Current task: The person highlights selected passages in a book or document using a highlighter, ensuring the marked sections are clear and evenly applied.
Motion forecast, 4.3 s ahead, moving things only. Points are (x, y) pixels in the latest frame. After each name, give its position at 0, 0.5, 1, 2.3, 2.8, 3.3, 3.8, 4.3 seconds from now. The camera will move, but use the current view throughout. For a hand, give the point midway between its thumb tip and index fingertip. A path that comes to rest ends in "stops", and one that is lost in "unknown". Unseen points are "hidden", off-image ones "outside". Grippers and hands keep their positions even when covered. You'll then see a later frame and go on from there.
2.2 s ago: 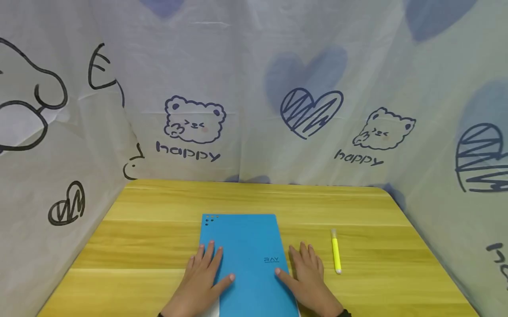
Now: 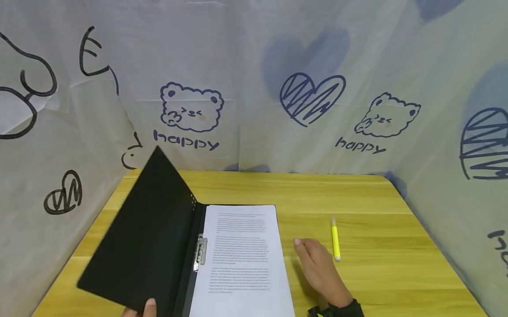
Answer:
blue and black folder with clipped pages: hidden hidden (190, 257) (225, 241) stops
yellow highlighter: (336, 240) (336, 240) (336, 240) (336, 240) (336, 240) (339, 240) (331, 233) (275, 250)
clear highlighter cap: (333, 222) (333, 222) (333, 222) (333, 222) (333, 222) (337, 223) (322, 217) (253, 254)
right hand: (292, 234) (292, 236) (292, 236) (294, 237) (304, 236) (329, 240) (329, 233) (286, 238)

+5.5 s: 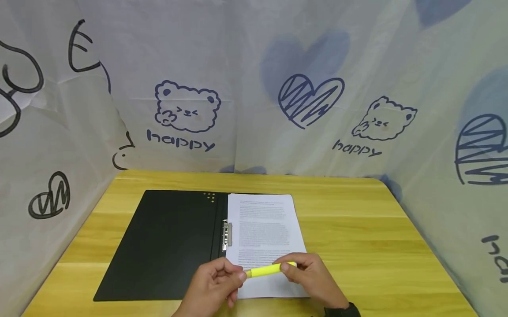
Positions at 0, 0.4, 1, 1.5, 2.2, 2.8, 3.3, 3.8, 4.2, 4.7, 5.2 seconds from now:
yellow highlighter: (268, 269) (277, 272) (280, 273) (316, 242) (310, 241) (309, 243) (309, 243) (311, 245) (298, 232) (269, 187) (259, 188)
clear highlighter cap: (245, 275) (255, 277) (258, 278) (238, 268) (241, 290) (244, 306) stops
left hand: (244, 268) (252, 274) (255, 275) (234, 263) (252, 315) (246, 274) (237, 271) (237, 272) unknown
right hand: (274, 258) (283, 260) (287, 260) (323, 236) (314, 236) (312, 238) (312, 237) (311, 231) (294, 222) (261, 188) (250, 191)

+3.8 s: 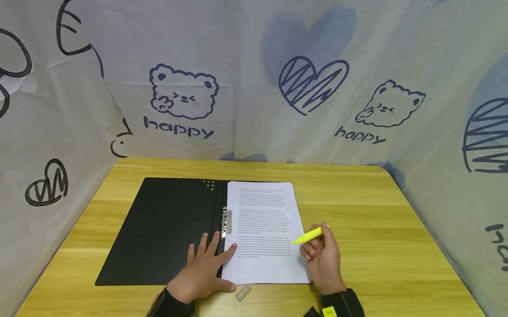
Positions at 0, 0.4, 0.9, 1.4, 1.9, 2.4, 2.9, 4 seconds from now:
yellow highlighter: (310, 235) (297, 222) (269, 177) (260, 178) (258, 180) stops
right hand: (310, 221) (293, 212) (261, 177) (250, 180) (247, 182) stops

